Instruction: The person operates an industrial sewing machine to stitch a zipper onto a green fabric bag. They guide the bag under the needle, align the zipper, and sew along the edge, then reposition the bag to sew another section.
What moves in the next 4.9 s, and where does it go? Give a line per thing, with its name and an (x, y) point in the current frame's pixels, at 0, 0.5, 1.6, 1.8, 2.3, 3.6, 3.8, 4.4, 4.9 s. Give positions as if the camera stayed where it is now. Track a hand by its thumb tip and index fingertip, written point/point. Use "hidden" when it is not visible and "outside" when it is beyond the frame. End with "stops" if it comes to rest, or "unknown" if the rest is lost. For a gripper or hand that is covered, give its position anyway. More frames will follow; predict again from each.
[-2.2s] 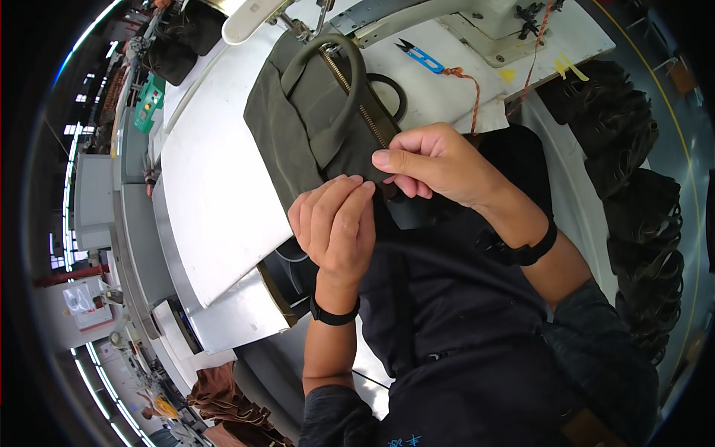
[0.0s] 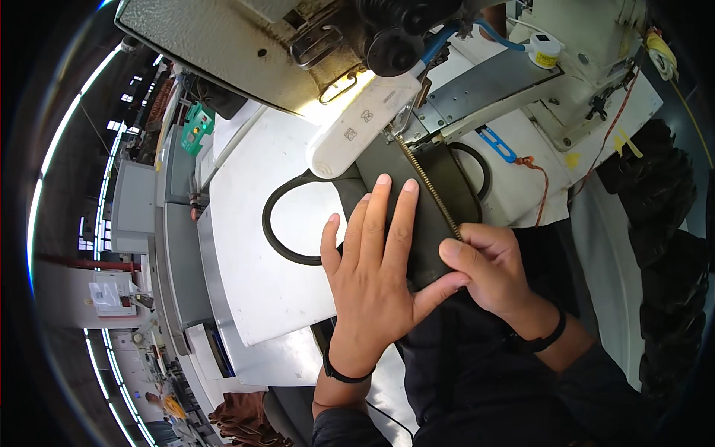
olive green fabric bag: (411, 218) (404, 203) (376, 183) (348, 154) (345, 150) (350, 156) (351, 158) (362, 159) (363, 157)
left hand: (468, 279)/(405, 189) (458, 259)/(395, 169) (418, 191)/(381, 152) (413, 175)/(369, 143) (413, 181)/(386, 154) (383, 162)/(384, 147) (381, 157)/(381, 142) (381, 157)/(384, 147) (373, 154)/(368, 138)
right hand: (444, 249)/(470, 276) (439, 224)/(464, 256) (403, 162)/(423, 196) (397, 147)/(409, 180) (426, 141)/(426, 167) (406, 144)/(400, 163) (415, 142)/(410, 154) (408, 118)/(409, 134) (406, 118)/(406, 133)

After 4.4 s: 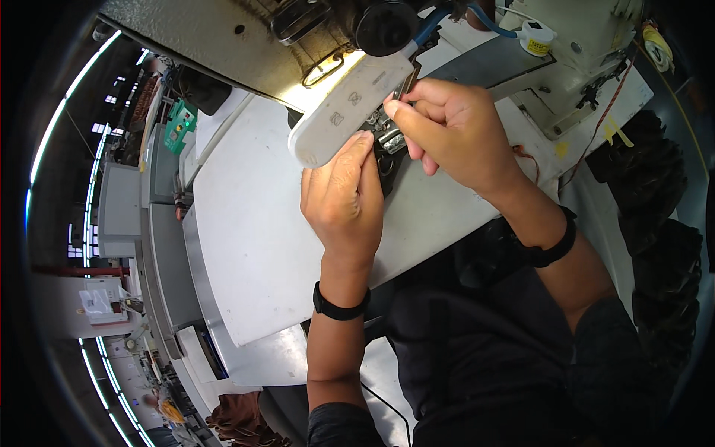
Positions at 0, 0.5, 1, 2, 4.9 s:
olive green fabric bag: (346, 151) (348, 148) (362, 170) (333, 160) (303, 132)
left hand: (367, 148)/(370, 138) (357, 145)/(353, 128) (350, 150)/(365, 138) (355, 144)/(360, 134) (364, 142)/(364, 129)

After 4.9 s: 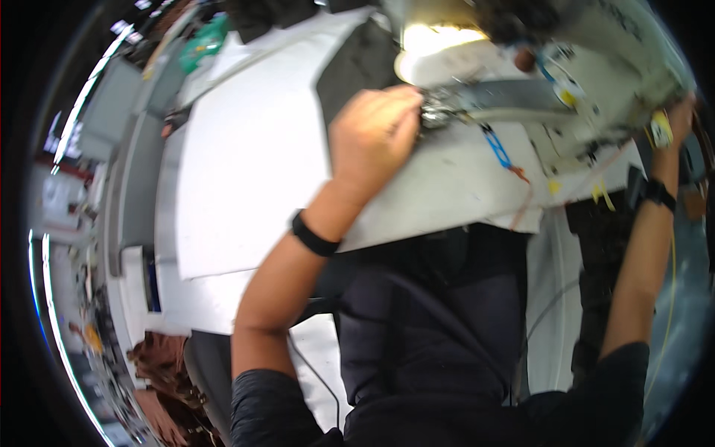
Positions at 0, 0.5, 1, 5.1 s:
olive green fabric bag: (363, 78) (371, 128) (377, 140) (407, 213)
left hand: (411, 111)/(417, 100) (375, 91)/(390, 65) (402, 80)/(405, 69) (395, 108)/(392, 114)
right hand: (686, 94)/(680, 90) (551, 175)/(531, 166) (423, 149)/(418, 157) unknown

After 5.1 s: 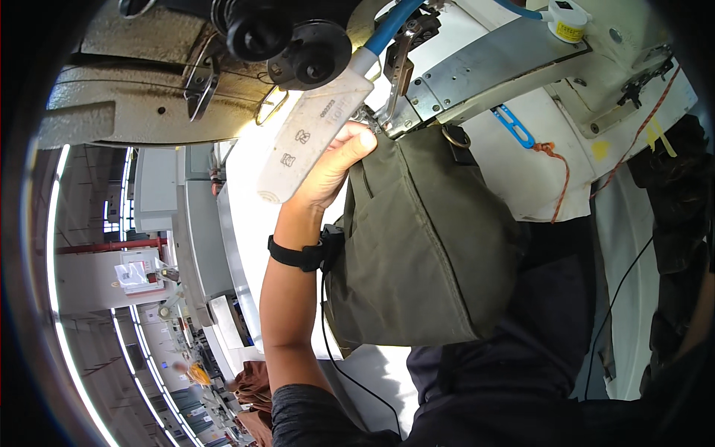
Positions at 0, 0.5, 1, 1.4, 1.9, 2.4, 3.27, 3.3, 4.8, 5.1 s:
olive green fabric bag: (419, 240) (420, 235) (413, 231) (385, 239) (403, 245) (401, 239) (408, 236) (408, 237) (405, 227) (399, 232)
left hand: (364, 137)/(371, 138) (366, 137)/(371, 143) (384, 129)/(387, 142) (374, 165)/(367, 153) (386, 163)/(392, 146) (393, 160)/(395, 151) (399, 144)/(385, 113) (399, 143)/(383, 117) (385, 148)/(374, 84) (386, 147)/(368, 86)

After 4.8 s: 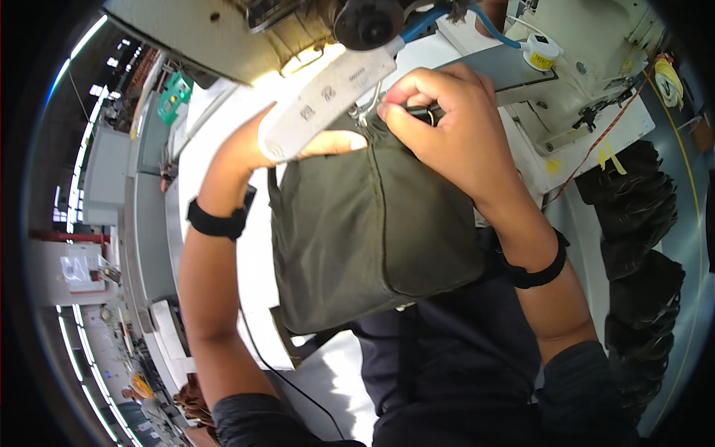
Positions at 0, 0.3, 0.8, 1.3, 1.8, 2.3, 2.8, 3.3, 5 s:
olive green fabric bag: (371, 223) (365, 229) (371, 224) (311, 214) (299, 178) (297, 172) (297, 174) (298, 170) (333, 161)
left hand: (358, 146)/(354, 86) (360, 145)/(348, 87) (364, 145)/(341, 95) (322, 131)/(318, 91) (354, 209)/(351, 147) (348, 197)/(359, 141) (359, 195)/(356, 139) (376, 175)/(344, 127) (380, 161)/(350, 132)
right hand: (393, 110)/(394, 108) (388, 112)/(394, 110) (392, 109)/(396, 109) (379, 160)/(388, 141) (382, 161)/(377, 174) (376, 113)/(409, 172) (391, 155)/(370, 154) (396, 144)/(377, 141) (377, 151)/(368, 115)

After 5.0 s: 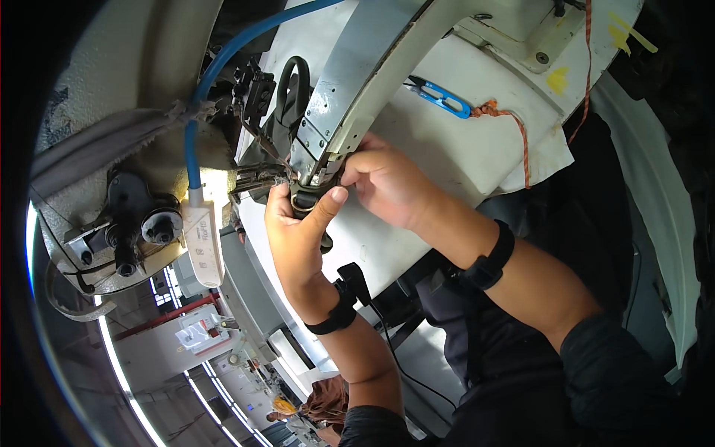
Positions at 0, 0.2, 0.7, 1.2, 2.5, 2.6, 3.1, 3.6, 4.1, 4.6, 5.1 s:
olive green fabric bag: (307, 207) (307, 201) (303, 204) (287, 206) (292, 199) (292, 198) (287, 248) (295, 248) (303, 248) (309, 241) (304, 237)
left hand: (342, 187)/(313, 168) (342, 189)/(314, 172) (333, 192)/(276, 187) (316, 376)/(308, 353) (294, 217)/(250, 212) (271, 207)/(253, 195) (325, 229)/(270, 208) (326, 197)/(291, 187) (321, 207)/(303, 206) (319, 204)/(317, 205) (308, 196)/(310, 189)
right hand: (345, 172)/(319, 143) (344, 167)/(318, 144) (360, 180)/(345, 163) (365, 180)/(358, 169) (354, 181)/(356, 164) (352, 186)/(352, 170) (339, 203)/(356, 205) (351, 201)/(362, 204) (351, 218)/(362, 217) (350, 216)/(362, 213) (335, 206)/(346, 211)

